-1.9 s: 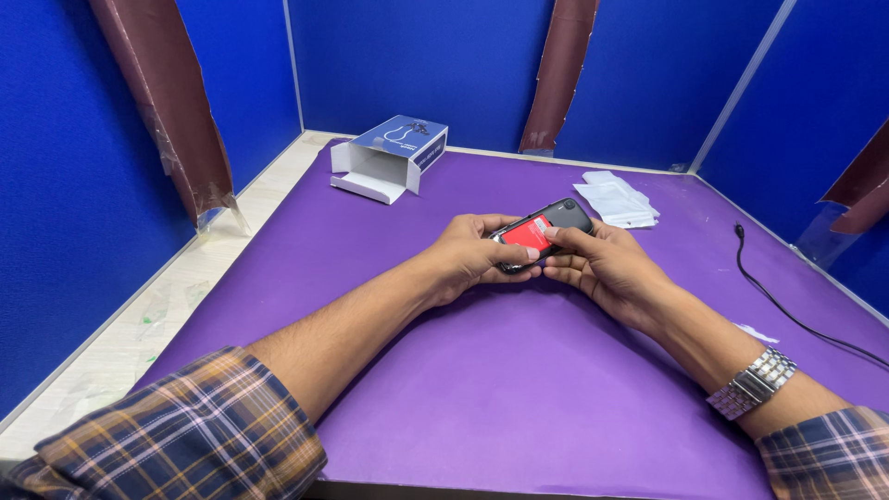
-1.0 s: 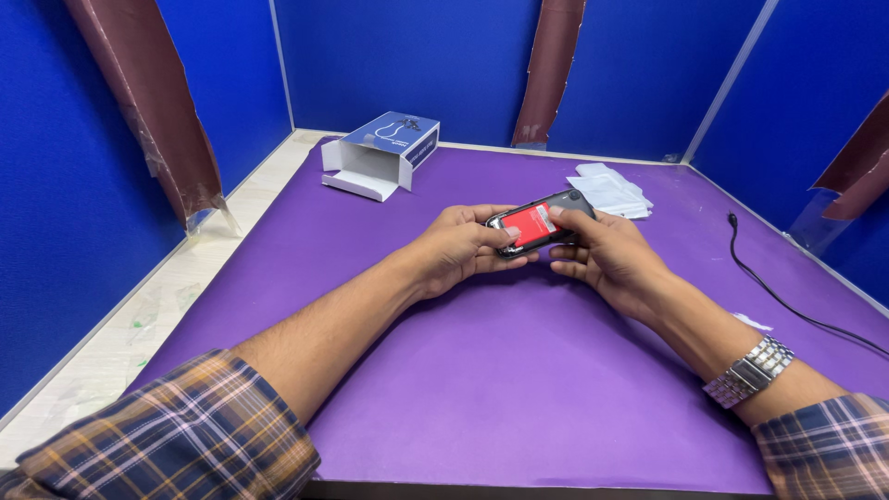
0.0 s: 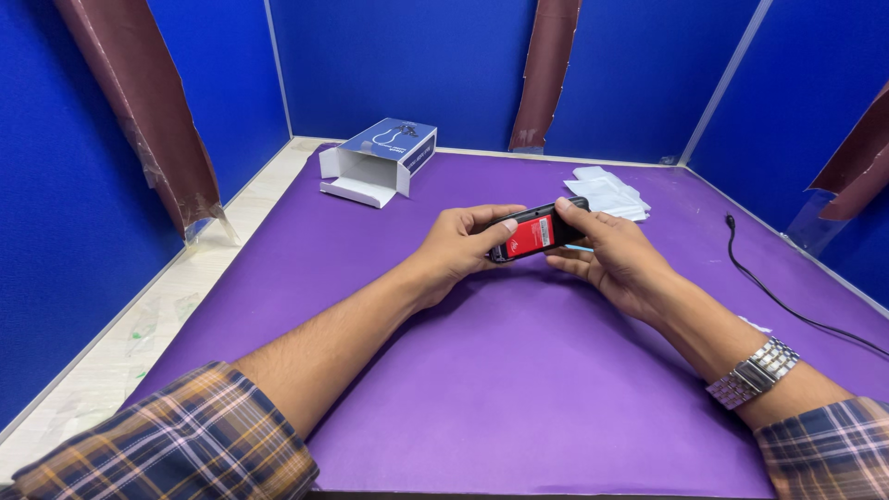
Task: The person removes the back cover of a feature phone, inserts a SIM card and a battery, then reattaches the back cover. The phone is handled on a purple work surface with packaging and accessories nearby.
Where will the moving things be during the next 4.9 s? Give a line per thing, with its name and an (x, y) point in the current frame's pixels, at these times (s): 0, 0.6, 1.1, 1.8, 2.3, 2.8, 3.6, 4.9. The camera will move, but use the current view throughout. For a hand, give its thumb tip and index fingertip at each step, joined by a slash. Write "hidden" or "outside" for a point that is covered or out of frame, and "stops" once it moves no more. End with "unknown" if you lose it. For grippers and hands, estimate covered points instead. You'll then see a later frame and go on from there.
blue and black feature phone: (536, 231) (522, 240) (516, 245) (514, 247) (513, 247) (513, 248) (513, 246) (524, 236)
red phone battery: (529, 236) (509, 253) (507, 258) (502, 261) (501, 261) (503, 261) (502, 259) (515, 243)
left hand: (514, 222)/(526, 212) (521, 232)/(518, 240) (519, 226)/(528, 241) (517, 221)/(520, 245) stops
right hand: (565, 200)/(551, 223) (551, 215)/(529, 222) (547, 216)/(526, 220) (528, 241)/(521, 224) (528, 239)/(521, 225) (530, 242)/(525, 225) (532, 242)/(527, 226) (537, 241)/(541, 216)

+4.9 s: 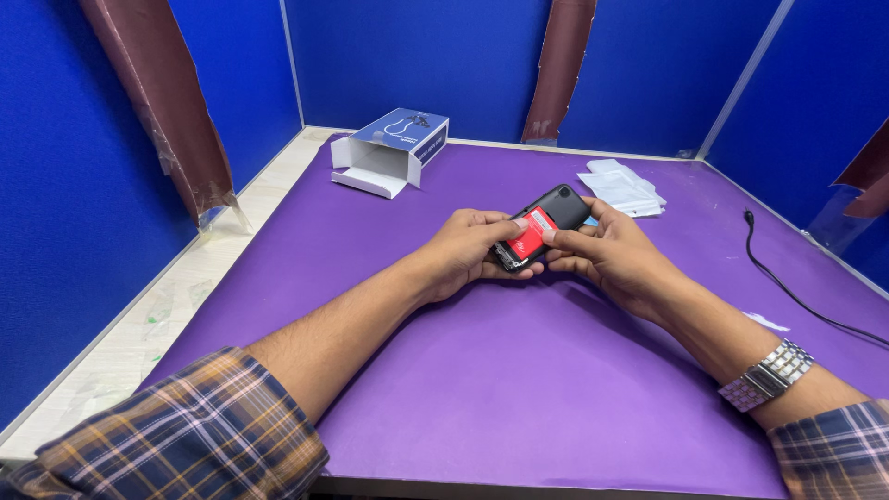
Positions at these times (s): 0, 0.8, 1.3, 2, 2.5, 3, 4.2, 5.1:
blue and black feature phone: (539, 228) (518, 233) (492, 213) (490, 211) (475, 199) (472, 200) (495, 208) (527, 217)
red phone battery: (529, 235) (509, 242) (489, 220) (487, 219) (471, 206) (471, 204) (500, 218) hidden
light blue back cover: (592, 221) (586, 224) (583, 226) (571, 203) (533, 228) (544, 226) (557, 209) (543, 214)
left hand: (521, 220)/(532, 240) (518, 197)/(540, 226) (478, 183)/(512, 203) (479, 177)/(503, 190) (510, 206)/(494, 195) (506, 216)/(486, 197) (478, 185)/(509, 201) (533, 204)/(539, 205)
right hand: (553, 233)/(556, 208) (543, 240)/(535, 205) (571, 250)/(597, 215) (610, 207)/(586, 204) (564, 225)/(543, 230) (538, 250)/(556, 224) (543, 222)/(558, 213) (537, 221)/(538, 192)

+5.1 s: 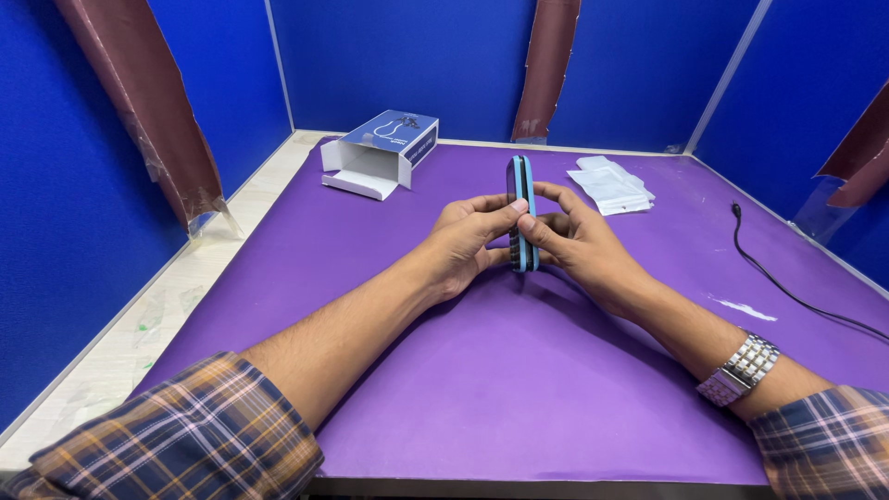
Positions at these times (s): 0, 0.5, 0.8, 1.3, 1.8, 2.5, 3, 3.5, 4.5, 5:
blue and black feature phone: (515, 215) (515, 216) (515, 216) (519, 212) (525, 227) (525, 237) stops
left hand: (520, 203)/(527, 203) (523, 205)/(528, 203) (525, 208)/(526, 204) (536, 234)/(524, 192) (529, 250)/(515, 198) (522, 265)/(520, 206) stops
right hand: (525, 220)/(525, 190) (524, 222)/(525, 192) (525, 223)/(522, 196) (565, 175)/(530, 206) (557, 194)/(534, 216) stops

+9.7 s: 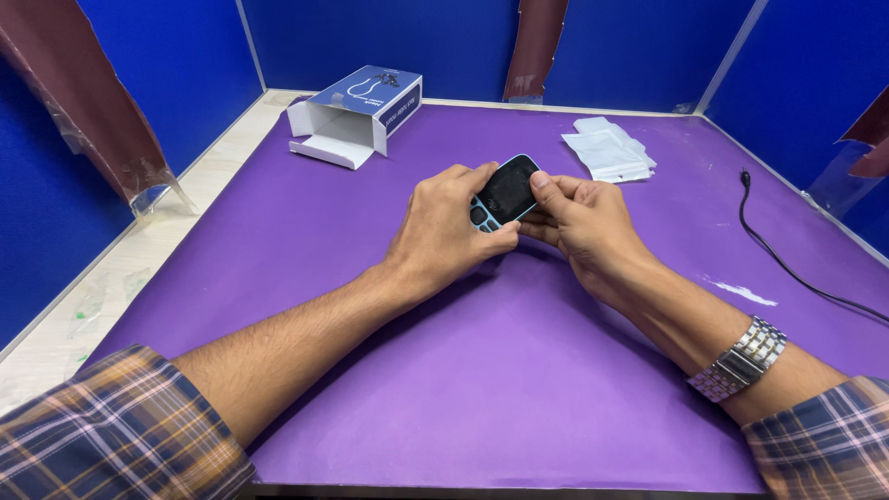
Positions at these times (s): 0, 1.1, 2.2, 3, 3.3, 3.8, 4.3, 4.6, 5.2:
blue and black feature phone: (496, 203) (504, 190) (504, 187) (513, 182) (516, 177) stops
left hand: (510, 230)/(496, 167) (515, 213)/(502, 145) (487, 170)/(485, 168) (497, 183)/(506, 192) (498, 205)/(509, 209) (493, 200)/(501, 210) (511, 220)/(514, 198) (506, 221)/(508, 196) (505, 193)/(513, 191)
right hand: (538, 175)/(514, 195) (522, 185)/(497, 203) (525, 194)/(502, 213) (538, 187)/(512, 204) (525, 203)/(505, 196) (522, 224)/(510, 197) (527, 216)/(515, 202) (527, 217)/(515, 208) (526, 223)/(516, 212)

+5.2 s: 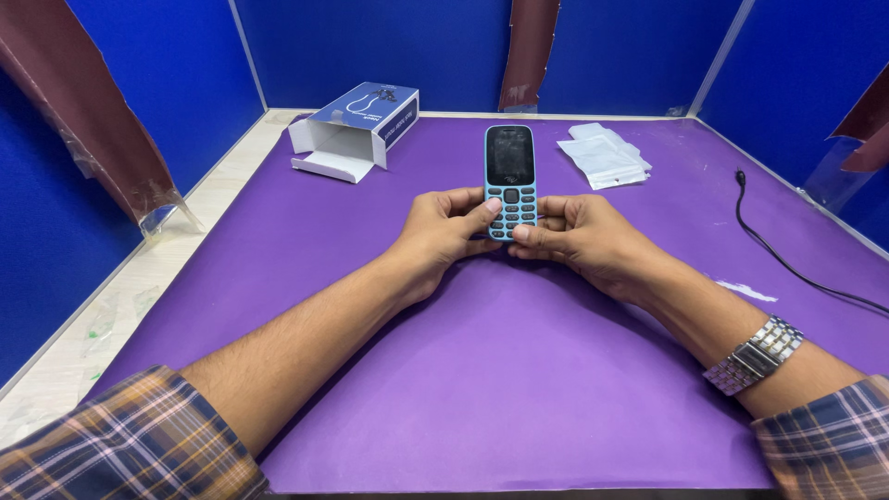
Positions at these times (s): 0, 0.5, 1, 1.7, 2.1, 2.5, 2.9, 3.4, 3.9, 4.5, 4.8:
blue and black feature phone: (510, 183) (510, 196) (493, 189) (496, 188) (494, 184) (487, 179) (477, 173) (465, 170) stops
black charging cable: (788, 269) (788, 269) (762, 220) (742, 182) (738, 139) (723, 241) (686, 257) (629, 275) (635, 299) stops
left hand: (498, 202)/(506, 199) (497, 202)/(504, 208) (485, 189)/(488, 194) (486, 186)/(489, 191) (482, 184)/(487, 190) (481, 184)/(481, 184) (484, 188)/(470, 175) (461, 165)/(480, 175) (466, 161)/(479, 170) (471, 169)/(487, 176) (476, 171)/(475, 174)
right hand: (519, 231)/(509, 220) (529, 203)/(508, 218) (669, 145)/(671, 147) (738, 199)/(760, 196) (727, 164)/(727, 178) (700, 147)/(689, 149) (650, 145)/(640, 154) (551, 176)/(541, 187) (520, 192)/(511, 203) (521, 194)/(503, 204) (518, 200)/(507, 211)

